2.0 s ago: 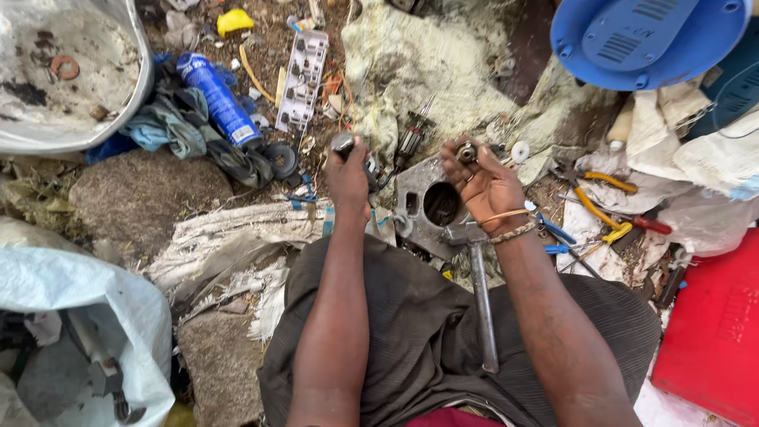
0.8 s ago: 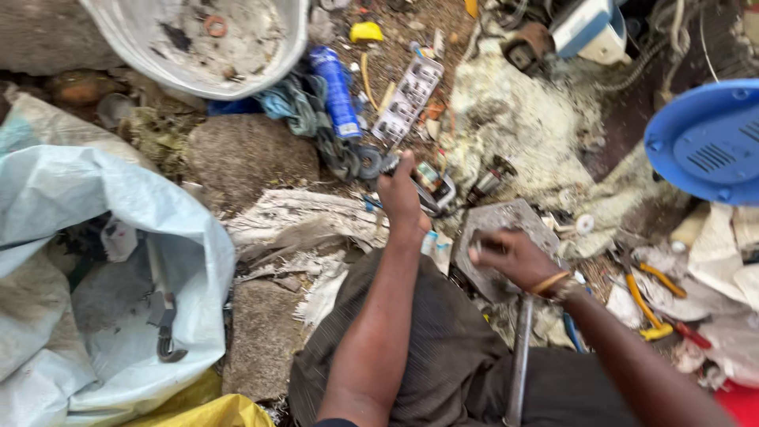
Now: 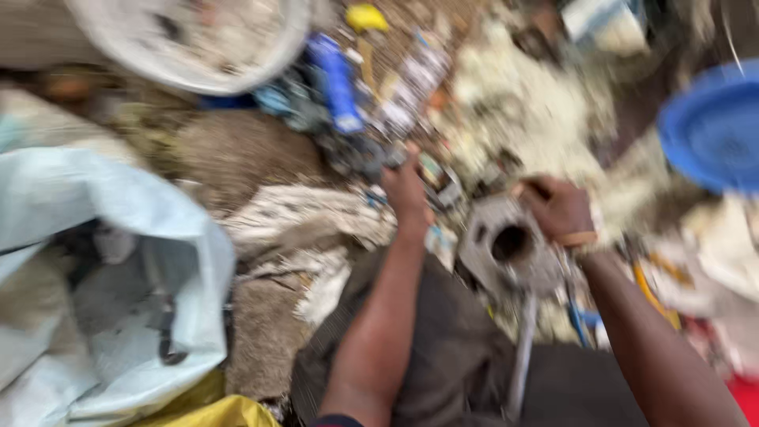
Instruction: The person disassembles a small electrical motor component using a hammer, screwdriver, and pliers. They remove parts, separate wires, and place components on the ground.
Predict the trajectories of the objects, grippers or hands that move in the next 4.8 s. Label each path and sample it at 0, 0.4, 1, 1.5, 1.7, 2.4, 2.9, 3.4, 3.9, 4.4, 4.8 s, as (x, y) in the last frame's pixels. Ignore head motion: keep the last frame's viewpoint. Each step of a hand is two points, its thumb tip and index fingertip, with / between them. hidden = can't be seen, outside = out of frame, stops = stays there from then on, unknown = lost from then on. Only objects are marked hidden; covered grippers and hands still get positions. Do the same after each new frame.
steel chisel: (401, 166) (420, 187) (425, 188) (429, 172) (440, 179) (429, 174) (424, 189) (430, 190) (384, 174) (373, 164) (374, 161)
small round metal part: (531, 190) (544, 200) (563, 216) (578, 229) (628, 235) hidden hidden hidden hidden hidden hidden
small off-white plastic piece: hidden hidden hidden hidden hidden (594, 225) (614, 226) (634, 228) stops
left hand: (411, 149)/(406, 155) (419, 158)/(412, 165) (426, 158)/(421, 160) (449, 157)/(444, 167) (459, 169)/(428, 171) (442, 166)/(436, 168) (428, 167)/(421, 169) (433, 164)/(423, 163) (375, 144)/(365, 146) (383, 151)/(368, 146) (391, 151)/(374, 144)
right hand: (515, 188)/(522, 179) (551, 198)/(547, 192) (546, 196)/(548, 197) (607, 234)/(587, 218) (615, 223)/(608, 206) (572, 226)/(567, 208) (594, 234)/(598, 217) (529, 197)/(538, 182) (410, 212)/(441, 167) (432, 201)/(453, 187) (460, 176)/(478, 163)

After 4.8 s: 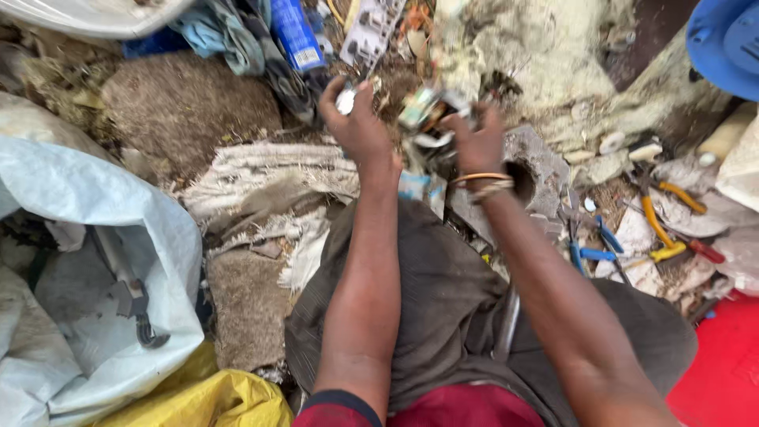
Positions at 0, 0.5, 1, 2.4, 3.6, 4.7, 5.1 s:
steel chisel: (346, 102) (427, 107) stops
motor stator with wires: (432, 116) (546, 177) (531, 176) (509, 191) stops
yellow-handled pliers: (662, 204) (662, 204) (662, 204) (662, 204) (638, 265) (529, 223) (532, 221)
left hand: (366, 88)/(346, 80) (535, 186)/(522, 108) (509, 202)/(513, 134) (496, 183)/(500, 177) (453, 89)/(451, 82) (502, 191)/(521, 170) (489, 200)/(517, 164)
right hand: (448, 110)/(469, 93) (563, 185)/(614, 146) (553, 183)/(567, 162) (479, 299)/(484, 308) (633, 282)/(633, 243) (520, 253)/(549, 218) (538, 245)/(552, 220)

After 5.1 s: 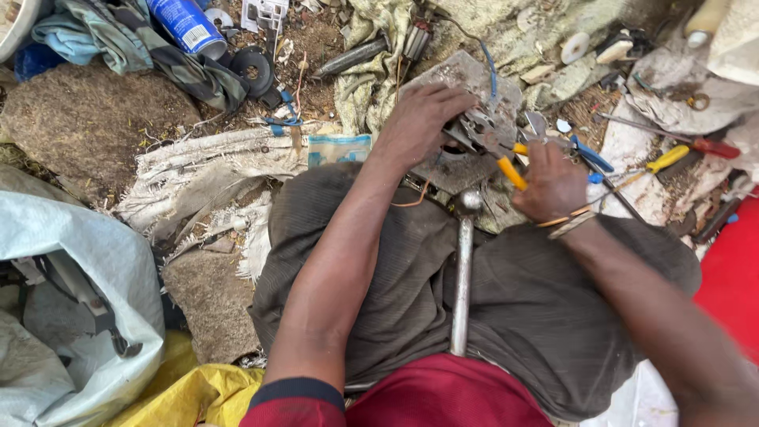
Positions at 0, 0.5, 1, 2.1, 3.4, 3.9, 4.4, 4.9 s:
yellow-handled pliers: (508, 158) (475, 81) (608, 146) (624, 155) stops
left hand: (454, 145)/(475, 99) (446, 128)/(465, 104) (468, 135)/(469, 114) (475, 135)/(475, 111) (476, 124)/(467, 110) (475, 130)/(468, 105) (473, 115)/(472, 103) (422, 67)/(421, 74)
right hand: (523, 182)/(531, 151) (490, 39)/(474, 35) (593, 165)/(622, 129) (511, 188)/(516, 180) (509, 186)/(511, 179) (502, 189)/(506, 180) (501, 189)/(504, 181) (489, 160)/(495, 157)

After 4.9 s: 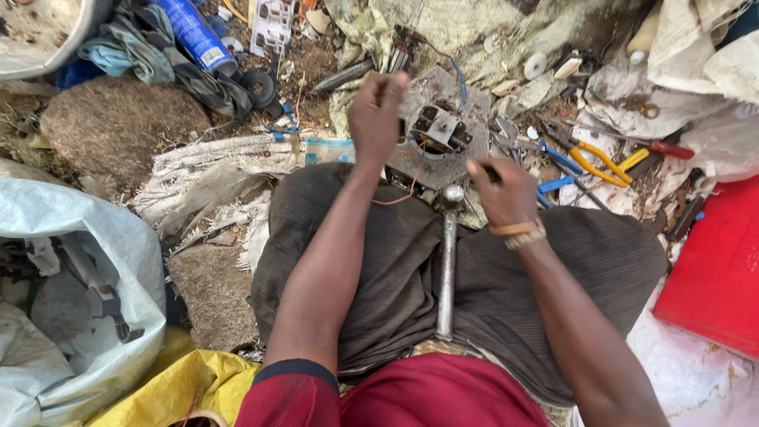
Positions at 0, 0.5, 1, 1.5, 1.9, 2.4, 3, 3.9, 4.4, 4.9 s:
motor stator with wires: (440, 129) (442, 129) (441, 127) (440, 128) (441, 127) (440, 128) (442, 128) (455, 134) (439, 131) (447, 127)
left hand: (405, 83)/(405, 91) (397, 76)/(399, 85) (399, 78)/(405, 90) (397, 78)/(401, 89) (403, 78)/(403, 91) (404, 83)/(406, 94) (114, 217)/(131, 224) (400, 187)/(379, 124) (435, 168)/(433, 104) (446, 159)/(443, 91)
right hand: (470, 164)/(475, 163) (454, 129)/(461, 125) (453, 134)/(468, 128) (458, 123)/(463, 125) (454, 129)/(462, 124) (467, 110)/(463, 109) (463, 176)/(483, 142) (486, 103)/(486, 117) (485, 166)/(484, 162) (437, 246)/(452, 218)

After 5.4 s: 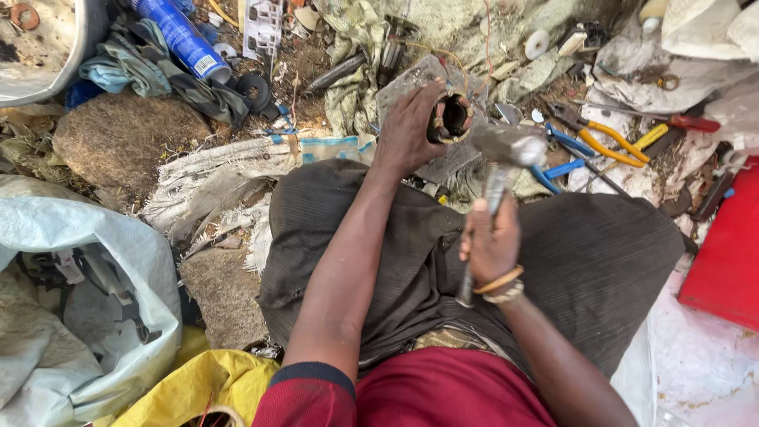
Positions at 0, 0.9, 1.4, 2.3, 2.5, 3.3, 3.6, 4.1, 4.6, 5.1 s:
motor stator with wires: (449, 116) (455, 115) (452, 112) (436, 118) (434, 121) (460, 111) (466, 110) (470, 110) (472, 111) (475, 115)
steel hammer: (492, 202) (500, 163) (482, 135) (450, 244) stops
blue-handled screwdriver: (567, 167) (567, 167) (567, 167) (567, 167) (567, 167) (555, 138) (548, 138) (546, 137) (548, 133) (542, 140)
left hand: (441, 151)/(437, 83) (451, 152)/(432, 73) (455, 150)/(432, 70) (448, 157)/(431, 83) (441, 157)/(433, 90) (467, 154)/(478, 132) (466, 151)/(478, 141) (470, 147)/(483, 140) (472, 148)/(487, 101) (468, 156)/(466, 84)
right hand: (479, 200)/(478, 198) (484, 163)/(483, 163) (479, 131)/(477, 129) (504, 214)/(509, 214) (569, 182)/(552, 166) (546, 137)/(563, 130) (536, 143)/(545, 133) (539, 148)/(540, 135) (539, 143)/(544, 130) (524, 149)/(538, 139)

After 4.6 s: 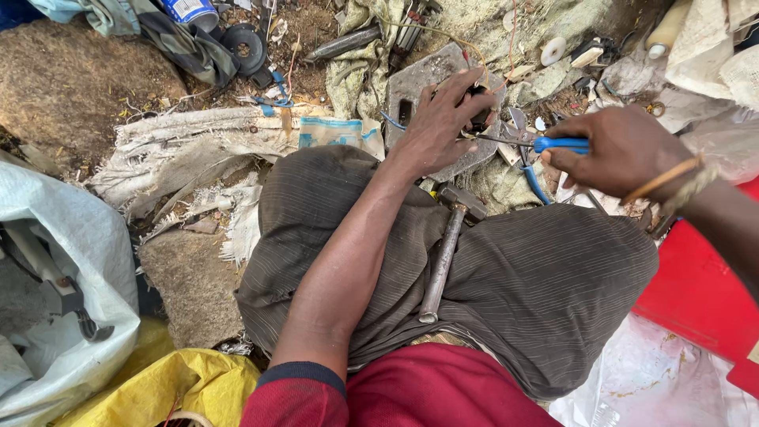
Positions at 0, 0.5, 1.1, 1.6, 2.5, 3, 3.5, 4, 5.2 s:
motor stator with wires: (478, 109) (481, 114) (482, 104) (471, 98) (469, 94) (465, 98) (461, 101) (445, 97) (441, 99)
blue-handled screwdriver: (551, 145) (545, 150) (542, 122) (530, 123) (523, 124) (522, 124) (569, 176) (566, 154) (564, 150)
left hand: (470, 146)/(495, 102) (466, 154)/(477, 80) (469, 143)/(481, 76) (462, 135)/(472, 81) (443, 126)/(463, 70) (450, 131)/(473, 90) (471, 130)/(466, 115) (453, 123)/(452, 111) (452, 127)/(438, 120)
right hand: (548, 155)/(550, 141) (532, 159)/(542, 149) (550, 128)/(572, 118) (530, 131)/(545, 122) (525, 132)/(548, 125) (530, 129)/(539, 124) (575, 175)/(581, 167) (569, 157)/(576, 152) (568, 150)/(574, 147)

